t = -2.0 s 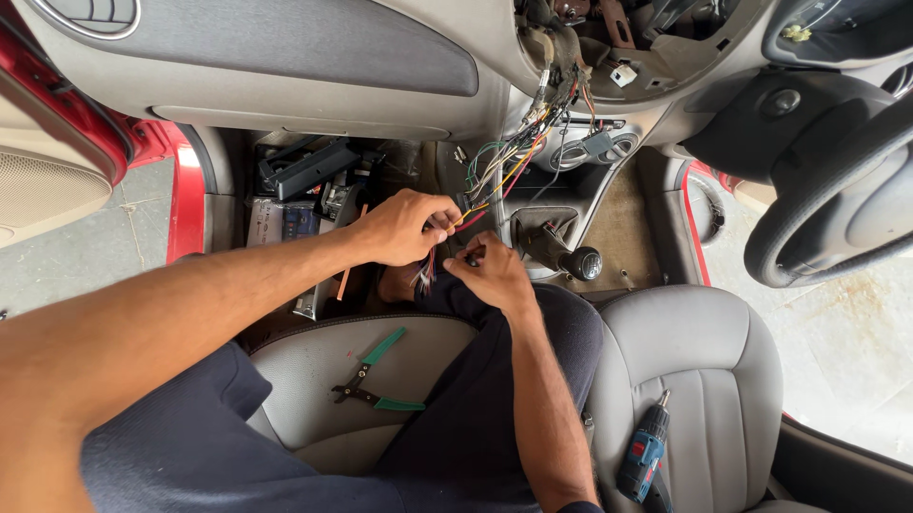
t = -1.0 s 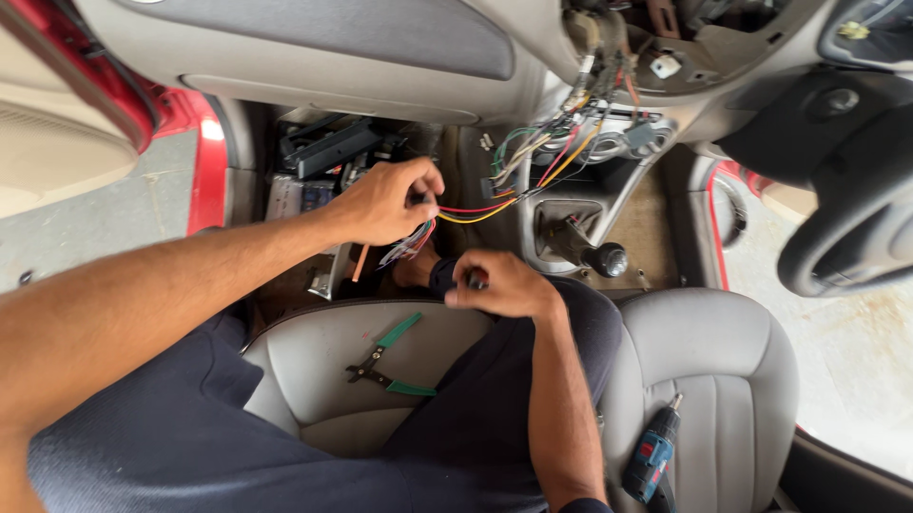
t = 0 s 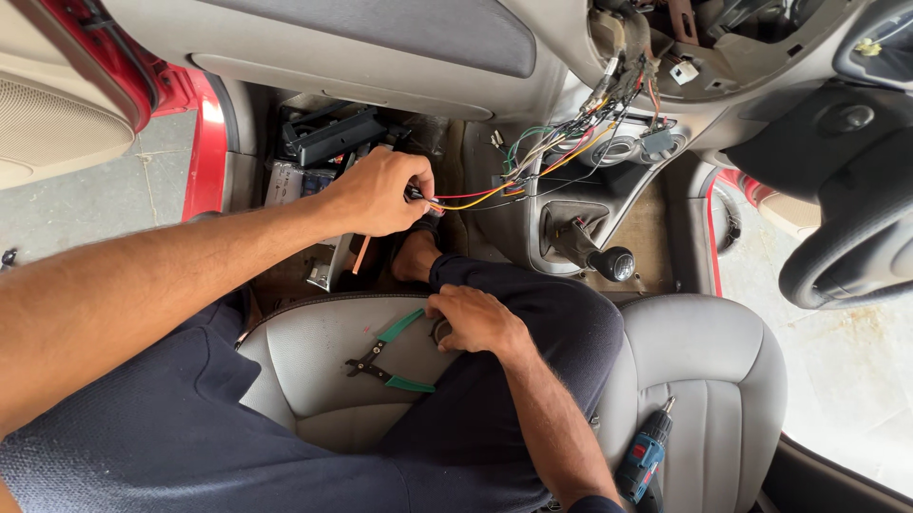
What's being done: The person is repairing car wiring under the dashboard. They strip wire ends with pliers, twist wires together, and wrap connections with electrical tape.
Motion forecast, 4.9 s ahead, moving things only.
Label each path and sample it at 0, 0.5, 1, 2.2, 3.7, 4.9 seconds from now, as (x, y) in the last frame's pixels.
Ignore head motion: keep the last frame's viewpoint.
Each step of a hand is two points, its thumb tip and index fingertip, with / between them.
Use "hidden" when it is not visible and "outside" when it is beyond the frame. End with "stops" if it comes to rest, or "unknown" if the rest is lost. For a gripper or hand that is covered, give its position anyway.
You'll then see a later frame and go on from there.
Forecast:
multicoloured stereo wire harness with plug: (425, 201) (429, 213) (426, 236) (452, 227) (482, 200) (493, 208)
left hand: (422, 204)/(419, 195) (429, 205)/(431, 194) (447, 221)/(448, 197) (443, 228)/(451, 208) (465, 225)/(454, 177) (481, 221)/(481, 216)
right hand: (442, 351)/(433, 315) (427, 288)/(440, 261) (440, 242)/(440, 222) (463, 238)/(468, 225) (481, 231)/(491, 214) (490, 230)/(494, 217)

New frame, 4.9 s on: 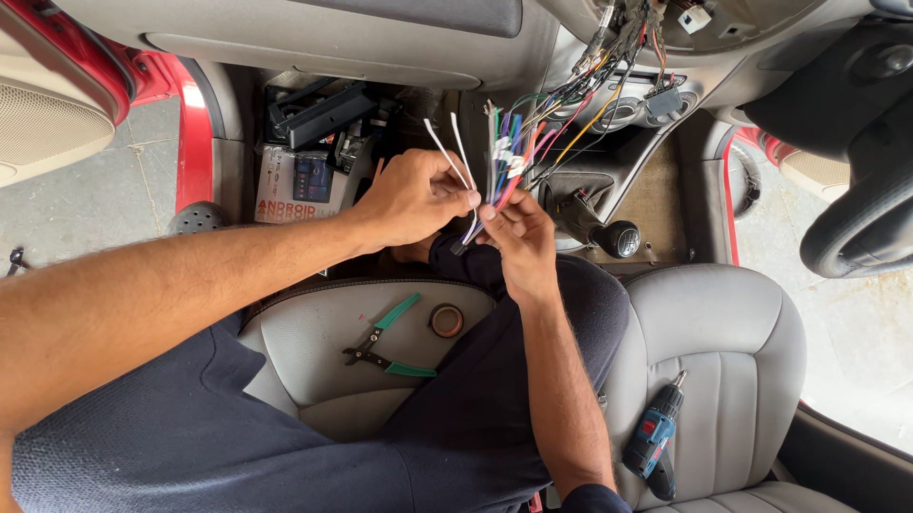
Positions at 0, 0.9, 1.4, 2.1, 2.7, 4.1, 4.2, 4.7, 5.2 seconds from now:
multicoloured stereo wire harness with plug: (488, 185) (464, 200) (523, 204) (484, 193) (490, 192) (496, 191) (493, 187) (499, 184) (479, 176)
car wiring bundle with connector: (556, 107) (556, 107) (515, 87) (466, 45) (479, 40) (491, 45) (489, 42) (488, 43) (437, 50)
left hand: (474, 200)/(475, 194) (470, 217)/(472, 203) (491, 185)/(480, 136) (469, 165)/(466, 131) (480, 141)/(468, 117) (487, 164)/(488, 155) (484, 167)/(483, 158) (485, 167)/(486, 159) (473, 154)/(475, 145)
right hand: (486, 209)/(490, 194) (466, 219)/(468, 209) (519, 201)/(523, 192) (506, 171)/(528, 171) (501, 171)/(534, 174) (510, 159)/(524, 145) (510, 158)/(524, 142) (509, 154)/(525, 138) (412, 302)/(411, 255)

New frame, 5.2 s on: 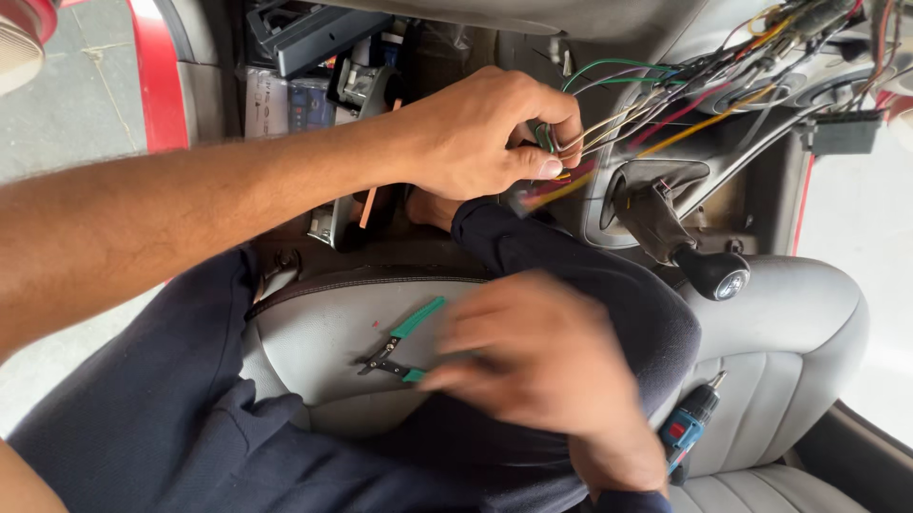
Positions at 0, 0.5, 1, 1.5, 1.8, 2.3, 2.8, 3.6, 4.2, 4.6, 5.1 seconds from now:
green-handled wire stripper pliers: (397, 346) (395, 330) (619, 259) (572, 226) (566, 225) (575, 220) (566, 215) (560, 211) (550, 220) (640, 179) (649, 143)
multicoloured stereo wire harness with plug: (566, 205) (547, 197) (526, 190) stops
car wiring bundle with connector: (613, 117) (621, 117) (616, 99) (617, 108) (616, 109) (617, 111) (612, 108) (609, 105) (599, 98) (593, 96) (604, 102)
left hand: (560, 173)/(563, 158) (561, 180)/(564, 163) (551, 170)/(546, 143) (535, 170)/(543, 145) (534, 170)/(542, 145) (553, 171)/(555, 164) (549, 164)/(545, 155) (539, 171)/(539, 151) (531, 167)/(523, 151) (528, 175)/(531, 151) (526, 186)/(526, 167)
right hand: (458, 372)/(466, 329) (400, 372)/(381, 318) (637, 327)/(569, 207) (549, 247)/(552, 180) (542, 241)/(545, 178) (552, 234)/(547, 205) (547, 226)/(544, 205) (536, 235)/(531, 188) (524, 237)/(527, 208) (606, 167)/(627, 139) (640, 114)/(659, 106)

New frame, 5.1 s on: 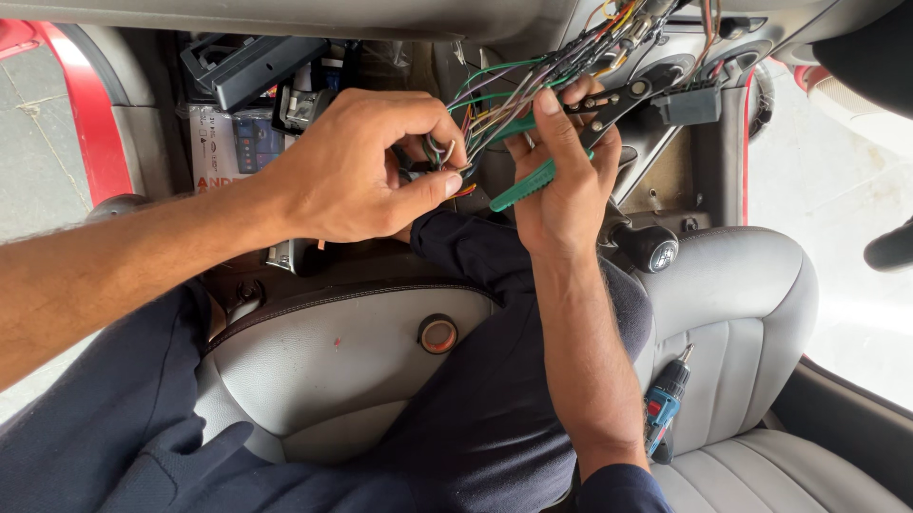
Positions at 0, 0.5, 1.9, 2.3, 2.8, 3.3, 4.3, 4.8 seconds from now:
green-handled wire stripper pliers: (568, 131) (617, 168) (622, 155) (626, 154) (646, 170) (656, 190) (607, 157) (605, 155)
car wiring bundle with connector: (514, 97) (504, 95) (604, 73) (605, 72) (588, 92) (638, 49) (634, 75) (631, 77)
left hand: (452, 183)/(450, 165) (437, 151)/(452, 122) (594, 72)/(587, 51) (616, 23)/(598, 27) (611, 84)/(650, 70) (676, 92)/(658, 62) (610, 122)/(609, 113) (606, 119)/(597, 113)
right hand: (550, 104)/(567, 95) (590, 147)/(618, 146) (562, 129)/(598, 139) (582, 127)/(616, 135) (589, 164)/(617, 142) (593, 165)/(632, 144) (583, 131)/(598, 144) (580, 130)/(599, 145)

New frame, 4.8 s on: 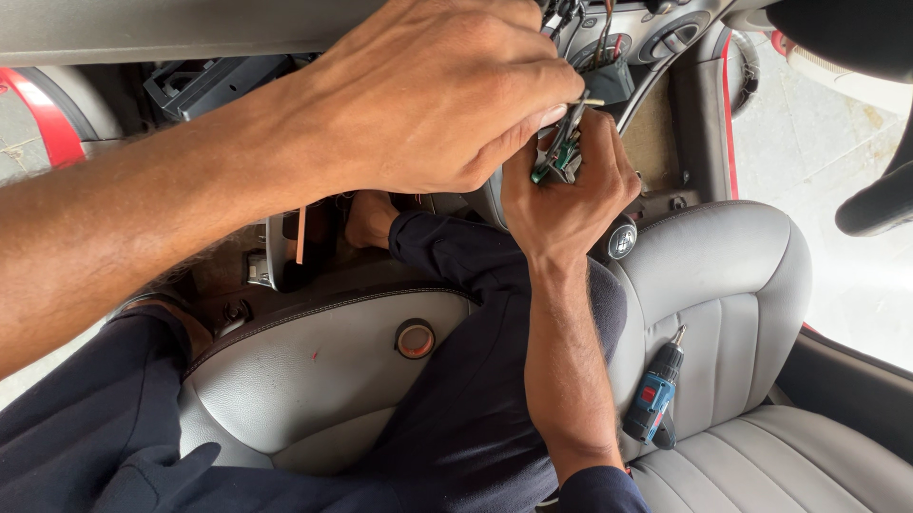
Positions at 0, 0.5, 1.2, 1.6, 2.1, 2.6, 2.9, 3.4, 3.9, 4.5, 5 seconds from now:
green-handled wire stripper pliers: (558, 144) (552, 146) (563, 145) (575, 162) (527, 176) (484, 151) (559, 178) (580, 172) (545, 158) (529, 158) (529, 155)
car wiring bundle with connector: (562, 64) (556, 72) (550, 77) (546, 83) (544, 37) (539, 35) (517, 73) (547, 71) (551, 75) (546, 77) (531, 71)
left hand: (542, 109)/(535, 103) (539, 147)/(531, 102) (563, 137)/(516, 93) (573, 144)/(519, 85) (508, 26)/(511, 44) (519, 26)/(520, 40) (477, 107)/(508, 80) (516, 132)/(521, 108) (530, 117)/(537, 112) (520, 163)/(505, 109) (518, 144)/(474, 101)
right hand: (530, 121)/(551, 134) (526, 129)/(540, 125) (530, 136)/(539, 172) (538, 148)/(541, 144) (487, 156)/(505, 136) (445, 176)/(448, 113) (522, 223)/(506, 144) (528, 189)/(555, 127) (510, 152)/(541, 112) (505, 156)/(516, 132) (497, 154)/(505, 134)

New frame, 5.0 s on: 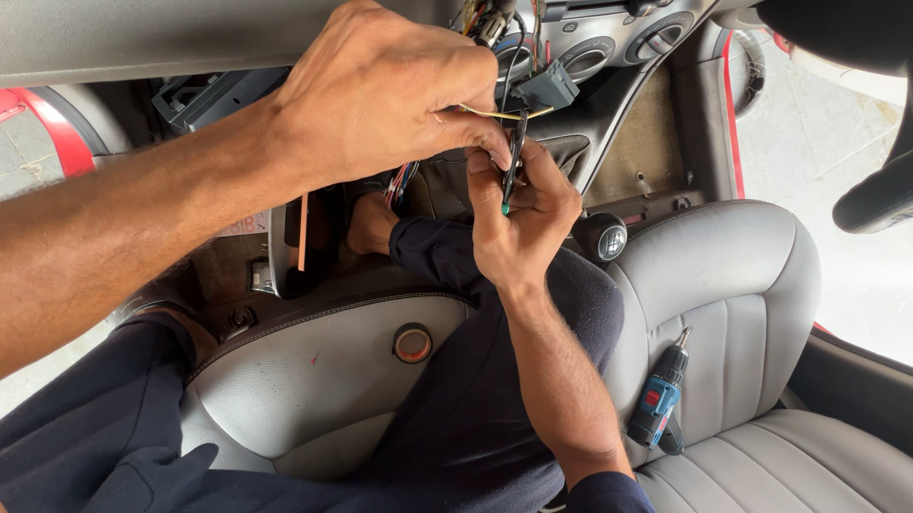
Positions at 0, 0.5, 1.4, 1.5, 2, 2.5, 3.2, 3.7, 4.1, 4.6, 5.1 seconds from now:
green-handled wire stripper pliers: (514, 160) (522, 161) (362, 336) (353, 349) (355, 377) stops
multicoloured stereo wire harness with plug: (401, 181) (401, 181) (401, 181) (401, 181) (401, 181) (423, 165) (423, 251) (392, 240) (263, 234) (350, 258) (385, 151)
car wiring bundle with connector: (499, 78) (499, 78) (491, 84) (491, 82) (468, 72) (482, 64) (534, 98) stops
left hand: (498, 149)/(454, 110) (504, 157)/(438, 103) (441, 90)/(488, 63) (424, 84)/(474, 72) (364, 67)/(418, 52) (380, 146)/(392, 87) (329, 297)/(330, 266) (309, 211)/(305, 202) (311, 198)/(304, 182) (385, 187)/(377, 174) (412, 186)/(409, 163)
right hand: (482, 160)/(490, 140) (484, 168)/(492, 155) (369, 415)/(352, 346) (364, 420)/(344, 361) (379, 251)/(392, 229) (411, 160)/(409, 147) (421, 221)/(407, 195) (390, 225)/(381, 187) (393, 255)/(395, 224) (415, 211)/(415, 159) (455, 216)/(448, 210)

